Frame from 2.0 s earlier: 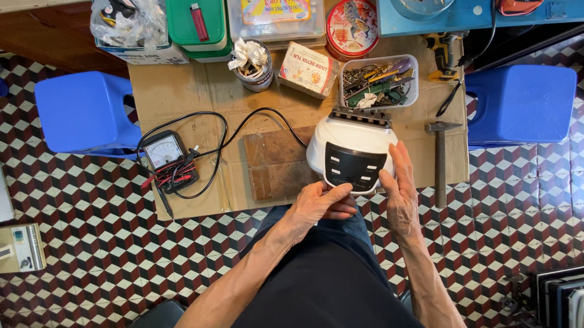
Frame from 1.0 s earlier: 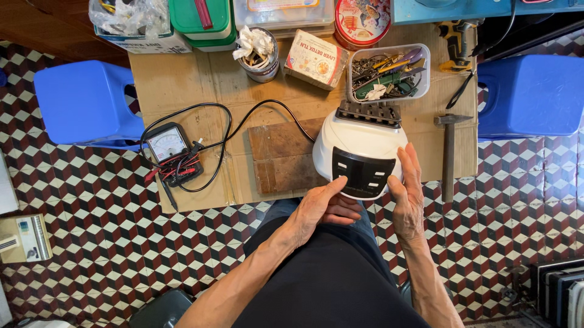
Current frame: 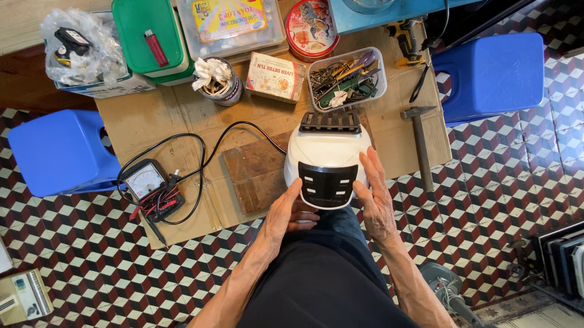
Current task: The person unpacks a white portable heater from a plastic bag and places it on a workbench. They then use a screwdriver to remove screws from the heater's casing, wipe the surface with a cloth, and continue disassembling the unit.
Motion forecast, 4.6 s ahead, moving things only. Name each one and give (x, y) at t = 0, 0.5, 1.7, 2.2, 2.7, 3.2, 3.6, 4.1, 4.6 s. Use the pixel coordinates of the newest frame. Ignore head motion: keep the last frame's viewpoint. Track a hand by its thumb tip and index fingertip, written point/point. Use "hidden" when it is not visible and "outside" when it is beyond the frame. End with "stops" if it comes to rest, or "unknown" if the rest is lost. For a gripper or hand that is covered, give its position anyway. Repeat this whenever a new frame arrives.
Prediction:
white portable heater: (328, 159) (303, 178) (279, 182) (279, 182) (279, 182) (279, 182) (279, 182) (282, 183) (282, 176)
black power cord: (203, 165) (203, 165) (203, 165) (203, 179) (213, 153) (243, 135) (205, 114) stops
left hand: (294, 183)/(313, 198) (256, 194)/(271, 193) (209, 206)/(204, 205) (158, 216)/(150, 216) (260, 241)/(246, 235) (201, 151)/(201, 140) (199, 153)/(205, 157) (216, 170)/(228, 177) (221, 172)/(226, 166)
right hand: (358, 184)/(362, 155) (382, 164)/(369, 160) (344, 170)/(346, 164) (339, 178)/(346, 167) (265, 189)/(264, 160) (354, 166)/(352, 138) (351, 142)/(348, 138) (343, 149)/(330, 151) (363, 134)/(354, 162)

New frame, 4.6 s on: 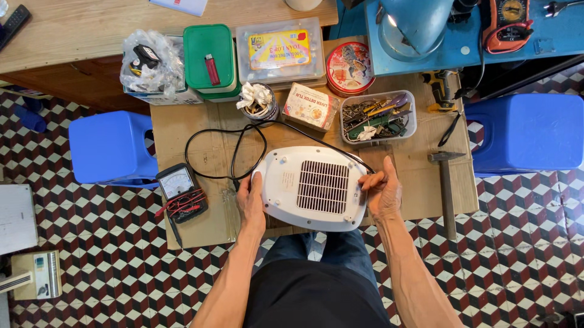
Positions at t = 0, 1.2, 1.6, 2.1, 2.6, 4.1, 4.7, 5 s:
white portable heater: (310, 188) (313, 184) (324, 185) stops
purple-handled screwdriver: (394, 102) (394, 102) (394, 102) (394, 102) (411, 96) (441, 141) (377, 178) (378, 187)
left hand: (256, 176)/(260, 173) (239, 151)/(247, 165) (247, 160)/(248, 167) (376, 135)/(371, 128) (371, 158)/(366, 153) (430, 149)/(432, 155) (393, 189)/(377, 182) (436, 172)/(412, 155)
right hand: (391, 159)/(380, 184) (364, 183)/(360, 180) (409, 177)/(402, 175) (462, 111)/(448, 111) (437, 107)/(430, 102) (468, 143)/(459, 143) (389, 124)/(387, 119) (455, 98)/(455, 90)

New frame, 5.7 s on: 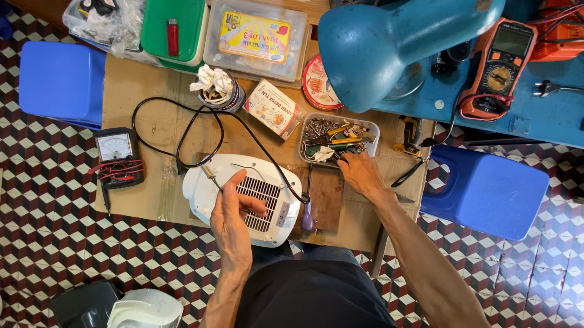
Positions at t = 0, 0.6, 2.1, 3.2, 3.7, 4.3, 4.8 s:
bunch of wire scraps: (228, 177) (258, 178) (223, 165) (200, 158) (84, 174) (108, 168) (101, 124)
crumpled white tissue: (212, 81) (212, 81) (212, 81) (212, 81) (212, 81) (226, 89) (229, 146)
left hand: (229, 188)/(248, 175) (272, 191)/(288, 186) (235, 174)/(253, 177) (202, 161)/(218, 166) (91, 187)/(114, 186) (125, 182)/(143, 180) (127, 140)/(140, 141)
right hand: (341, 163)/(346, 158) (349, 186)/(348, 179) (247, 199)/(245, 185) (240, 164)/(238, 156) (193, 108)/(204, 91) (231, 91)/(237, 86) (235, 146)/(239, 135)

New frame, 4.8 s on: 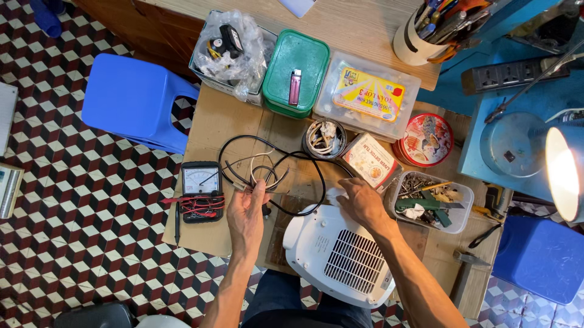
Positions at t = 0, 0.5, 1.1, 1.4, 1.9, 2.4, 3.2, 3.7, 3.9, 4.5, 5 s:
bunch of wire scraps: (255, 173) (248, 186) (330, 131) (244, 140) (245, 129) (235, 111) stops
crumpled white tissue: (336, 195) (329, 178) stops
left hand: (260, 186)/(263, 186) (249, 194)/(256, 196) (319, 148)/(325, 136) (244, 147)/(247, 145) (238, 126)/(226, 124) (327, 199)/(337, 195) (215, 181)/(236, 161) (209, 147)/(233, 131) (206, 135)/(229, 122) (225, 116)/(248, 109) (226, 111)/(249, 101)
right hand: (340, 195)/(342, 183) (328, 157)/(330, 151) (366, 221)/(369, 205) (376, 230)/(382, 216) (372, 244)/(380, 229) (365, 248)/(361, 231) (289, 318)/(292, 269) (256, 272)/(274, 220) (240, 250)/(265, 202) (251, 219)/(272, 195) (270, 212)/(283, 190)

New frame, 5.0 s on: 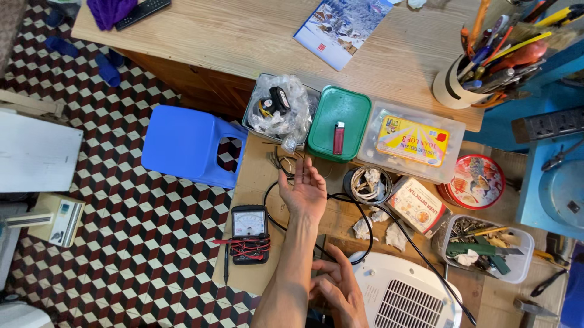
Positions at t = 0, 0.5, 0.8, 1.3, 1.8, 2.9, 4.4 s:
red lighter: (339, 138) (339, 138) (339, 138) (342, 137) (368, 158) (407, 142) (407, 142)
black power adapter: (279, 99) (279, 99) (279, 99) (279, 99) (279, 99) (281, 108) (277, 82)
left hand: (279, 170)/(300, 160) (288, 166)/(311, 156) (306, 160)/(320, 154) (348, 160)/(339, 139) (369, 167)/(357, 152) (293, 137)/(273, 97) (285, 96)/(266, 84)
right hand: (326, 278)/(332, 248) (341, 283)/(342, 247) (340, 280)/(341, 247) (376, 257)/(389, 232) (393, 239)/(391, 227) (366, 228)/(365, 219) (448, 305)/(455, 296)

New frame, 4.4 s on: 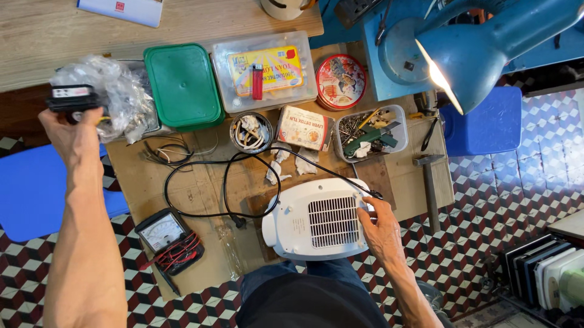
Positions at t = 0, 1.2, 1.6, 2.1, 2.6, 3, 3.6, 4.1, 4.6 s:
white portable heater: (319, 219) (319, 219) (319, 219) (319, 219) (319, 219) (319, 219) (329, 229) (328, 223) (326, 229)
purple-handled screwdriver: hidden (350, 209) (350, 209) (350, 209) (361, 197) (439, 239) (458, 228) (401, 222) (398, 241)
black power adapter: (73, 98) (541, 54) (500, 53) (488, 57) stops
left hand: (97, 109)/(65, 106) (352, 219)/(314, 190) (367, 225)/(333, 194) (358, 237)/(323, 213) (326, 229)/(314, 214) (352, 193)/(353, 182) (367, 199)/(358, 189) (367, 179)/(351, 181) (354, 187)/(344, 190)
right hand: (360, 211)/(364, 199) (490, 64)/(503, 46) (458, 66)/(484, 32) (383, 179)/(382, 179) (374, 213)/(376, 204) (452, 250)/(456, 239) (486, 232)/(494, 223) (405, 213)/(406, 207) (374, 210)/(376, 207)

